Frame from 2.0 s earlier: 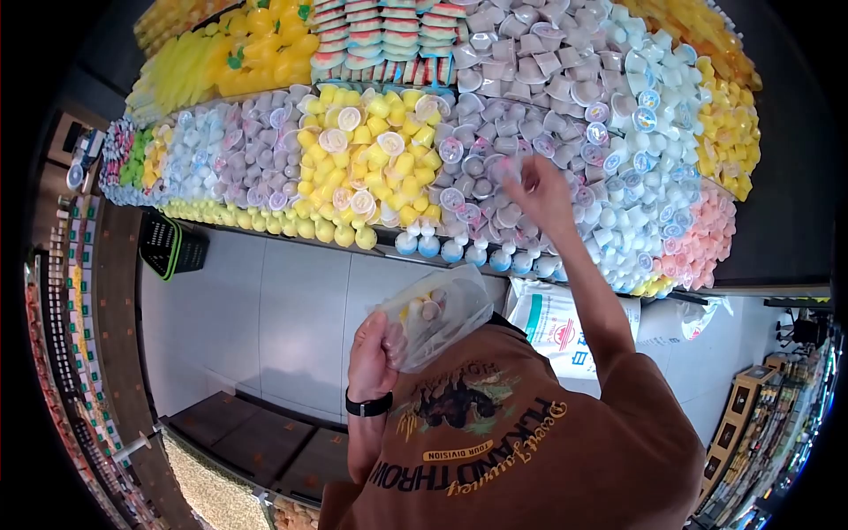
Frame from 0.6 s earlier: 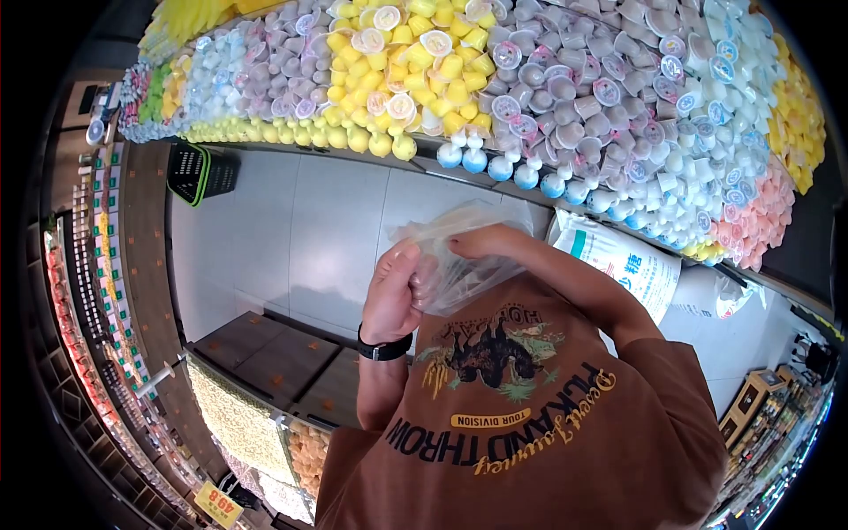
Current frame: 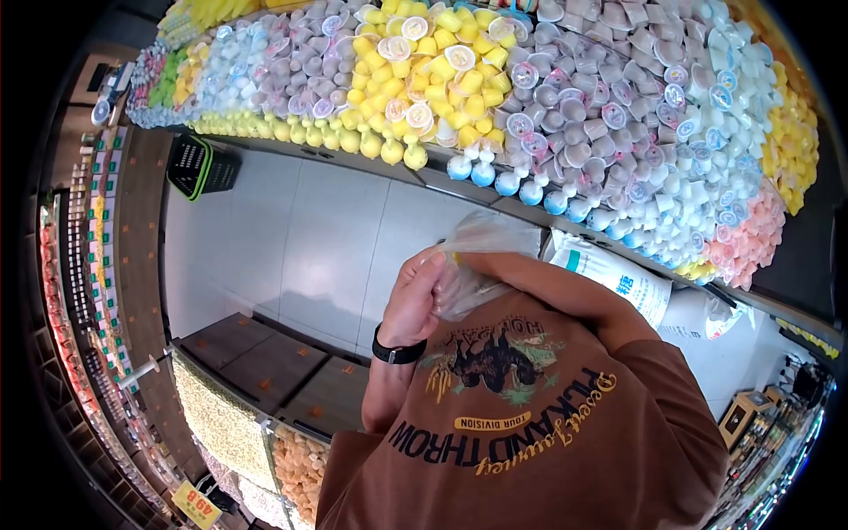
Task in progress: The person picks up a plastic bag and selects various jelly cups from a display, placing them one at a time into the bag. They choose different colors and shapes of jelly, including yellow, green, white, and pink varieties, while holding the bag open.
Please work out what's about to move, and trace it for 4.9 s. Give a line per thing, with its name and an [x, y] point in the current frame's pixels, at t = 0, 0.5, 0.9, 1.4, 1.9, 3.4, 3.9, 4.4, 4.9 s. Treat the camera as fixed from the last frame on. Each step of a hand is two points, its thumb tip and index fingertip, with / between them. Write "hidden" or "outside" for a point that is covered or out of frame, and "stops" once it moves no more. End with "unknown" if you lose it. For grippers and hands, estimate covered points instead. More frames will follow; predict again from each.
clear plastic bag: [482, 264] [465, 267] [485, 263] [499, 247] [489, 251] [489, 278] [495, 272] [518, 268] [507, 268]
white jelly cup with blue lid: hidden [480, 254] [579, 202] [771, 91] [780, 67] hidden hidden hidden hidden
left hand: [437, 253]/[455, 265] [435, 239]/[437, 259] [433, 229]/[428, 264] [444, 227]/[440, 257] [437, 240]/[438, 272] [456, 244]/[459, 274] [469, 251]/[474, 275] [485, 247]/[478, 277] [470, 236]/[463, 259]
right hand: [453, 260]/[447, 246] [492, 264]/[480, 237] [596, 221]/[581, 189] [767, 90]/[774, 89] [777, 70]/[782, 64] [447, 259]/[443, 250] [460, 256]/[457, 247] [502, 258]/[470, 253] [541, 285]/[540, 240]

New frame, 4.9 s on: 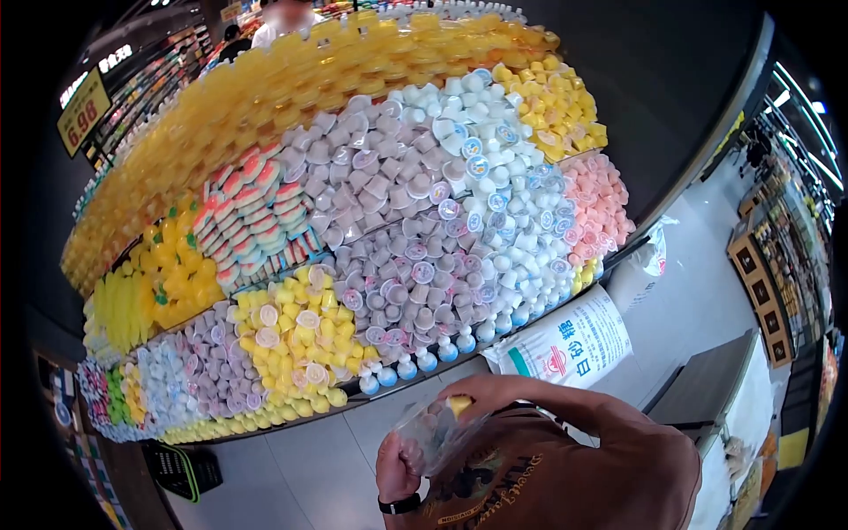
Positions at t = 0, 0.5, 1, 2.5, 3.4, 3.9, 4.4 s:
clear plastic bag: [429, 432] [467, 405] [493, 385] [467, 414] [454, 410] [469, 394] [485, 378]
yellow jelly cup: [458, 405] [566, 136] [536, 74] hidden hidden hidden hidden
pink jelly cup: hidden hidden hidden hidden [467, 393] [476, 351] [502, 295]
left hand: [392, 433]/[400, 447] [430, 422]/[445, 438] [455, 419]/[474, 433] [436, 428]/[451, 427] [419, 416]/[434, 421] [425, 416]/[437, 425] [443, 396]/[454, 411]
right hand: [462, 421]/[440, 397] [564, 140]/[563, 130] [533, 77]/[536, 70] [422, 431]/[431, 428] [479, 400]/[462, 386] [485, 354]/[469, 350] [520, 288]/[489, 289]

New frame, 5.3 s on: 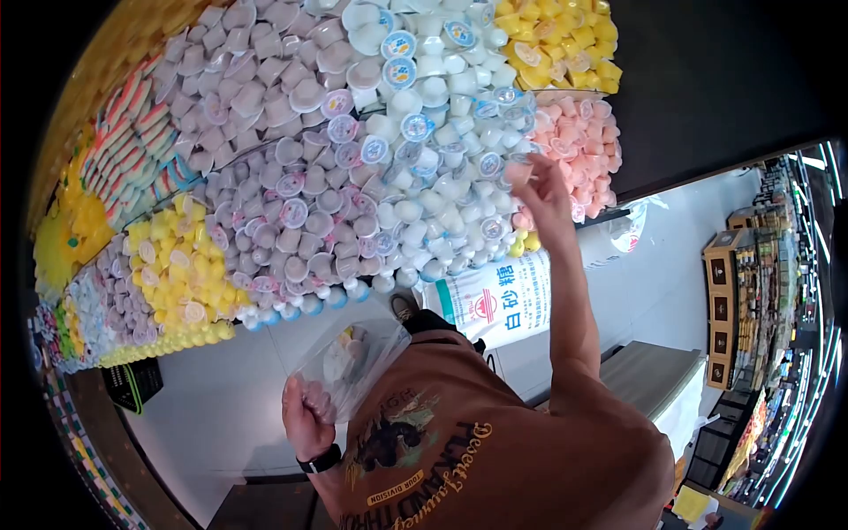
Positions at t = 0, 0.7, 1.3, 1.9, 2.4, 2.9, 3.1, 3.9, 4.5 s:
clear plastic bag: [350, 367] [343, 366] [308, 400] [301, 417] [292, 418] [307, 409] [308, 408] [246, 458] [208, 478]
pink jelly cup: [518, 174] [583, 134] hidden hidden hidden hidden hidden hidden hidden
purple jelly cup: hidden hidden hidden hidden [336, 374] [350, 373] [352, 370] [264, 427] [179, 421]
left hand: [291, 379]/[302, 391] [290, 380]/[299, 398] [272, 404]/[289, 409] [268, 421]/[285, 426] [256, 423]/[272, 428] [267, 417]/[283, 417] [271, 416]/[287, 418] [227, 459]/[238, 465] [205, 494]/[214, 501]
right hand: [517, 184]/[528, 159] [576, 135]/[585, 127] [332, 376]/[323, 379] [303, 394]/[300, 388] [340, 379]/[335, 367] [360, 379]/[349, 364] [363, 377]/[350, 362] [268, 436]/[264, 423] [181, 425]/[177, 414]

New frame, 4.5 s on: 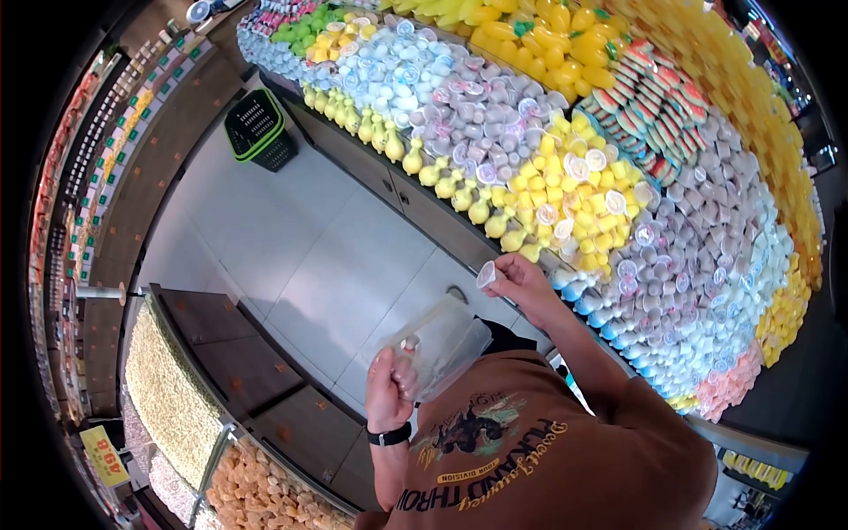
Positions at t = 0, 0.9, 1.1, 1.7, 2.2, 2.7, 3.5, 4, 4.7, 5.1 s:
clear plastic bag: [435, 347] [343, 166] [333, 146] [279, 124] [281, 125] [305, 132] [323, 119] [316, 121] [299, 121] [308, 119]
purple jelly cup: [489, 276] [483, 69] hidden hidden hidden hidden hidden hidden hidden hidden
yellow jelly cup: hidden hidden hidden hidden hidden [322, 159] [553, 111] hidden hidden hidden
left hand: [387, 350]/[391, 368] [293, 176]/[295, 193] [290, 148]/[291, 159] [270, 120]/[266, 133] [267, 119]/[264, 133] [284, 115]/[278, 128] [295, 105]/[290, 117] [295, 108]/[295, 120] [287, 113]/[286, 127] [294, 112]/[295, 119]
right hand: [493, 283]/[493, 269] [485, 67]/[491, 64] [471, 73]/[475, 69] [285, 158]/[286, 161] [303, 160]/[313, 160] [322, 160]/[325, 155] [550, 115]/[563, 106] [404, 100]/[404, 94] [319, 167]/[324, 169] [324, 158]/[327, 162]

